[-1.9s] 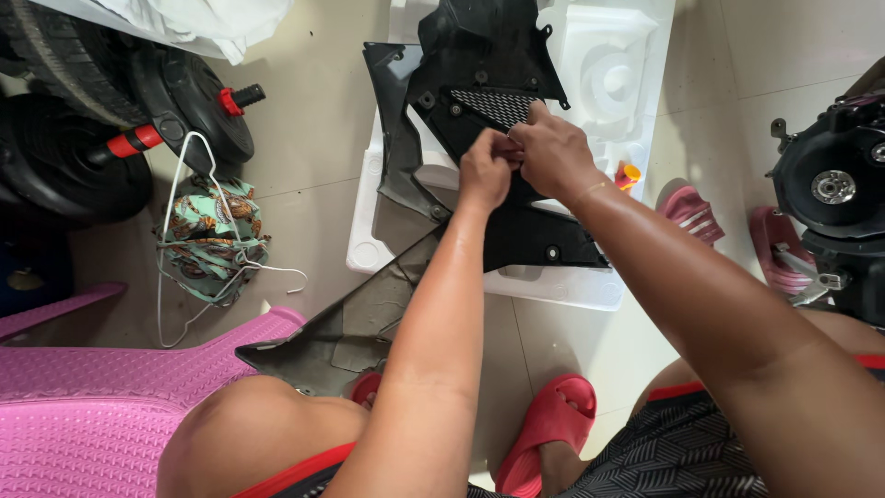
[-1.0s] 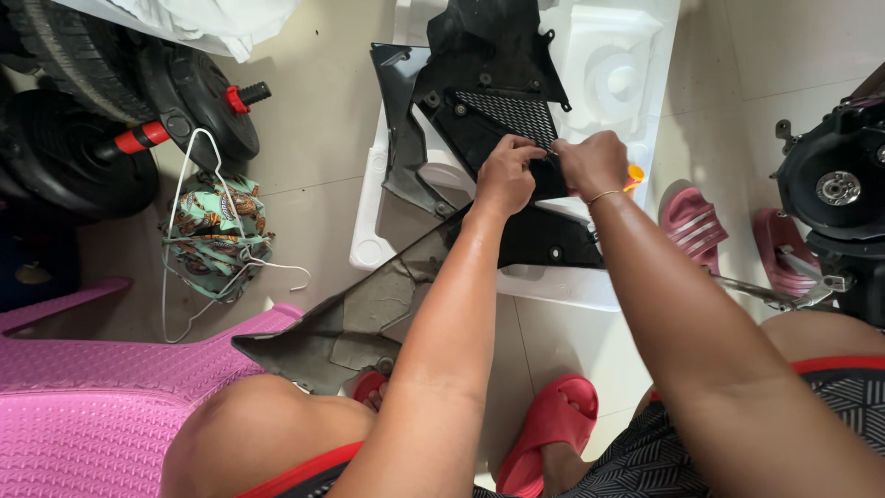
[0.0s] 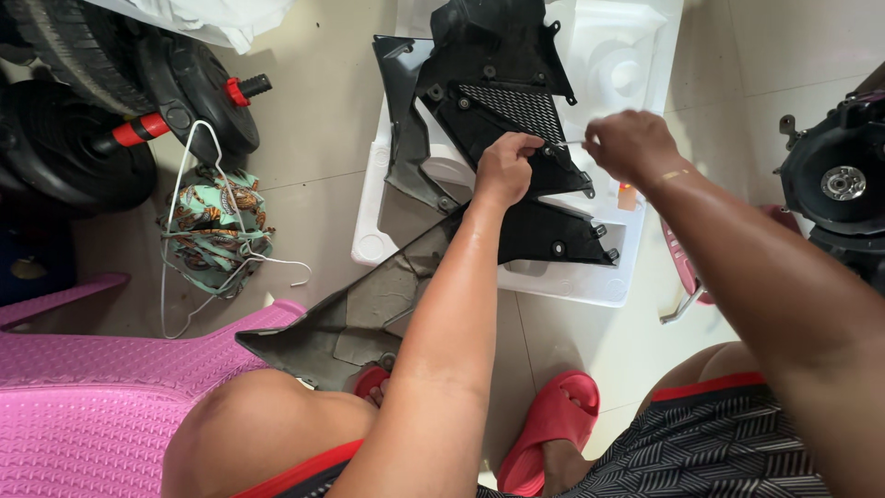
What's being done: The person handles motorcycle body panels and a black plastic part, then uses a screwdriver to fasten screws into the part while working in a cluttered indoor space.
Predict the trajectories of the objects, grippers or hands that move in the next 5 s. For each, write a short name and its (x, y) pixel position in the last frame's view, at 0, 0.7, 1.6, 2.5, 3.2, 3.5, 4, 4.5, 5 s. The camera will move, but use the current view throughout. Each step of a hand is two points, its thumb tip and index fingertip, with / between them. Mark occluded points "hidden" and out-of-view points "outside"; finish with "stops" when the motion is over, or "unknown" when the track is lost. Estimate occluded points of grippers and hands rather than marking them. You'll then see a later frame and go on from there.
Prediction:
small metal L-shaped screwdriver key: (571, 142) hidden hidden (548, 222) (568, 137) (569, 133) (552, 145) stops
left hand: (518, 156)/(540, 140) (509, 148)/(529, 129) (509, 149)/(529, 137) (545, 167)/(547, 157) (545, 165)/(539, 152) (546, 164)/(541, 151) (543, 160)/(542, 147) (543, 153)/(545, 147) (544, 153)/(545, 147)
right hand: (584, 147)/(589, 144) (546, 165)/(539, 172) (565, 187)/(563, 193) (546, 211)/(555, 214) (568, 136)/(568, 145) (569, 134)/(568, 143) (559, 139)/(565, 145) (545, 156)/(543, 151) (568, 142)/(550, 148)

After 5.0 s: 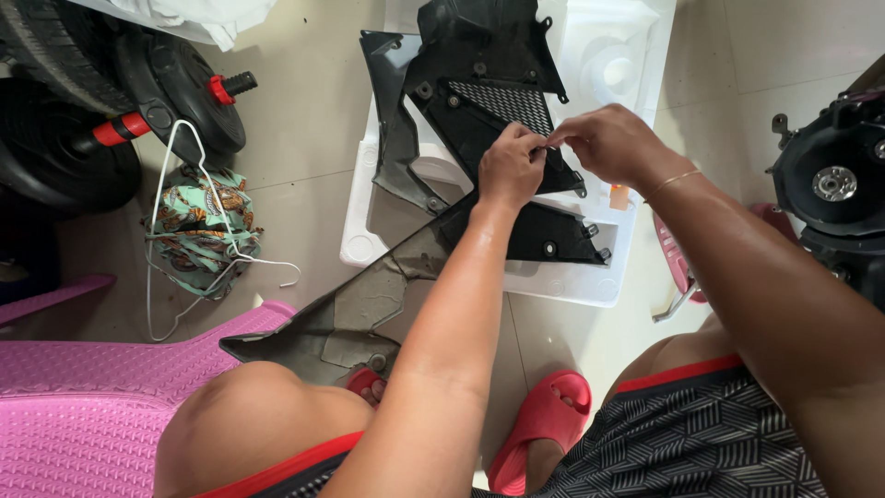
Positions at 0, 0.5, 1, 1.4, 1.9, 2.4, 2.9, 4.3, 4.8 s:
left hand: (544, 148)/(545, 142) (547, 148)/(543, 145) (545, 150)/(541, 145) (547, 148)/(537, 150) (532, 160)/(533, 150) (532, 153)/(534, 147) (534, 154)/(533, 150) (538, 156)/(527, 158) (536, 154)/(524, 154)
right hand: (569, 137)/(550, 143) (555, 130)/(575, 157) (549, 141)/(556, 147) (559, 129)/(551, 135) (543, 134)/(552, 132) (548, 140)/(536, 121) (555, 148)/(547, 131) (548, 144)/(535, 130) (545, 148)/(539, 147)

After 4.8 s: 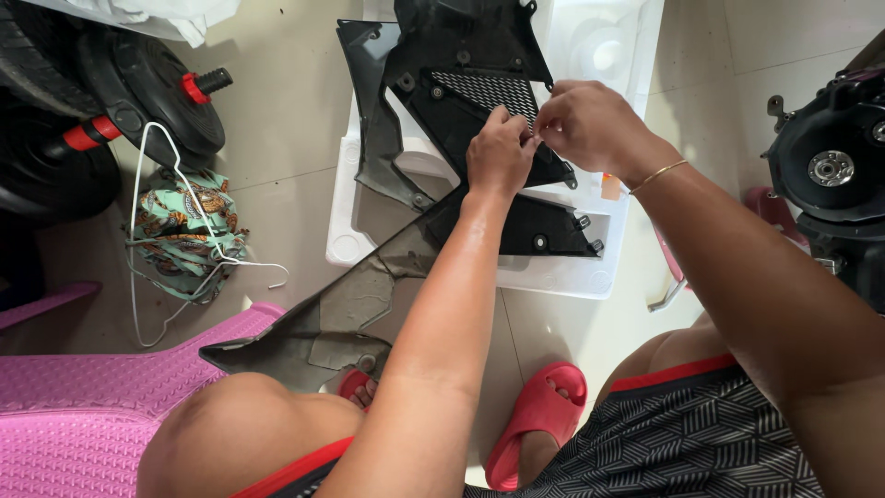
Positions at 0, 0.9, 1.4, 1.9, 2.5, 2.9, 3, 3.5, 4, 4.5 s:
small metal L-shaped screwdriver key: (539, 133) (543, 117) (542, 125) (542, 128) (552, 129) (553, 130) (549, 132) (551, 173) (532, 168) hidden
black plastic panel with mesh vent: (466, 75) (467, 72) (472, 67) (478, 63) (483, 60) (483, 59) (483, 57) (477, 61) (470, 60) (452, 61)
left hand: (537, 136)/(524, 137) (538, 135)/(532, 135) (541, 132)/(534, 130) (535, 142)/(536, 123) (538, 139)/(540, 122) (538, 137)/(541, 126) (539, 137)/(542, 125) (532, 136)/(538, 127) (517, 127)/(530, 129) (508, 127)/(510, 121)
right hand: (545, 130)/(538, 129) (541, 126)/(559, 127) (550, 134)/(534, 129) (551, 119)/(562, 127) (574, 127)/(552, 127) (566, 120)/(569, 123) (570, 128)/(573, 136) (550, 152)/(556, 153) (550, 178)/(552, 176) (604, 144)/(610, 140)

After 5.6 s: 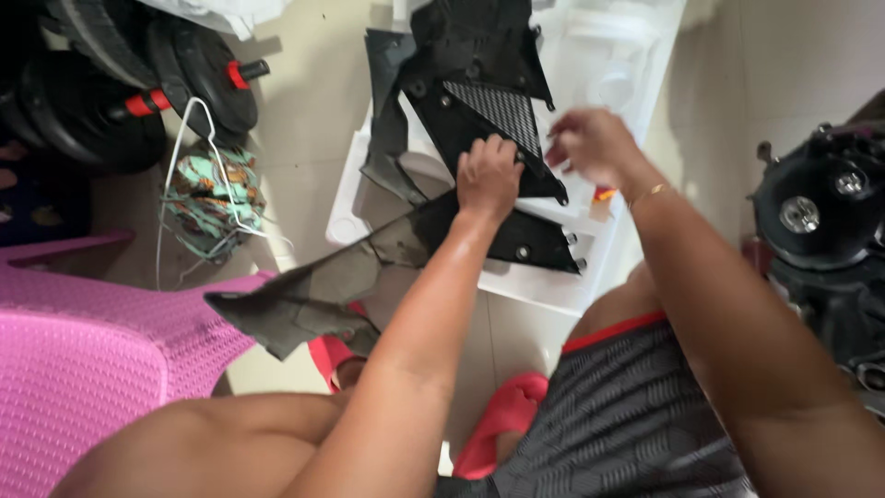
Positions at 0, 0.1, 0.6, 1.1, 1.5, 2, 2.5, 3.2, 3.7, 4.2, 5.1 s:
small metal L-shaped screwdriver key: (549, 136) (547, 141) (543, 154) (533, 160) (537, 159) (542, 179) (535, 160) (537, 135) (548, 152) (547, 155) (553, 142)
black plastic panel with mesh vent: (474, 86) (479, 81) (493, 90) (488, 89) (491, 86) (491, 83) (492, 80) (496, 79) (494, 82) (496, 78) (495, 69)
right hand: (564, 133)/(551, 129) (561, 135)/(550, 142) (543, 149)/(546, 150) (540, 157)/(546, 161) (541, 157)/(544, 163) (542, 156)/(548, 175) (541, 158)/(551, 166) (552, 136)/(548, 132) (561, 145)/(562, 147) (560, 147)/(563, 155) (551, 146)/(552, 150)

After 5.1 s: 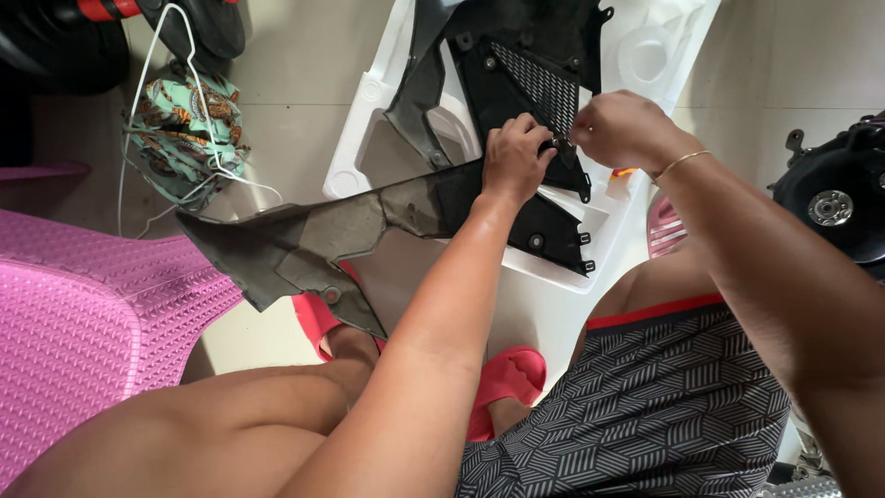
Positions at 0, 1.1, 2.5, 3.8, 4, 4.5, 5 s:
small metal L-shaped screwdriver key: (578, 133) (556, 130) (556, 124) (568, 124) (567, 125) (563, 129) (570, 125)
black plastic panel with mesh vent: (526, 50) (523, 47) (524, 36) (530, 32) (529, 33) (525, 36) (523, 42)
left hand: (552, 152)/(550, 139) (554, 148)/(550, 134) (553, 139)/(551, 127) (561, 137)/(556, 122) (562, 138)/(557, 124) (557, 141)/(555, 126) (552, 147)/(550, 121)
right hand: (576, 136)/(575, 141) (583, 129)/(585, 131) (567, 128)/(569, 126) (589, 122)/(591, 130) (582, 123)/(588, 126) (576, 129)/(573, 127) (575, 126)/(566, 133)

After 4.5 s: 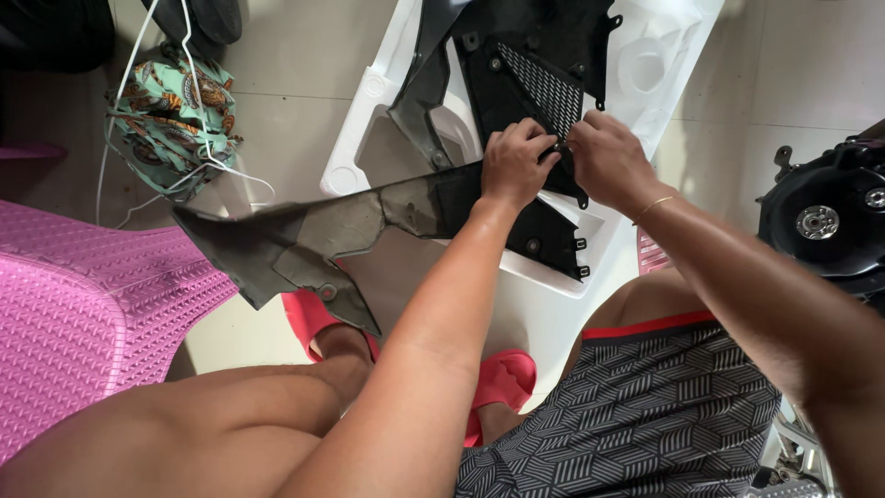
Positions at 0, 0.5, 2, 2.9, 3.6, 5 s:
black plastic panel with mesh vent: (531, 53) (529, 58) (530, 55) (525, 61) (528, 63) (530, 72)
right hand: (577, 146)/(574, 144) (576, 143)/(567, 149) (578, 142)/(569, 153) (599, 136)/(570, 140) (593, 148)/(570, 142) (583, 158)/(584, 162)

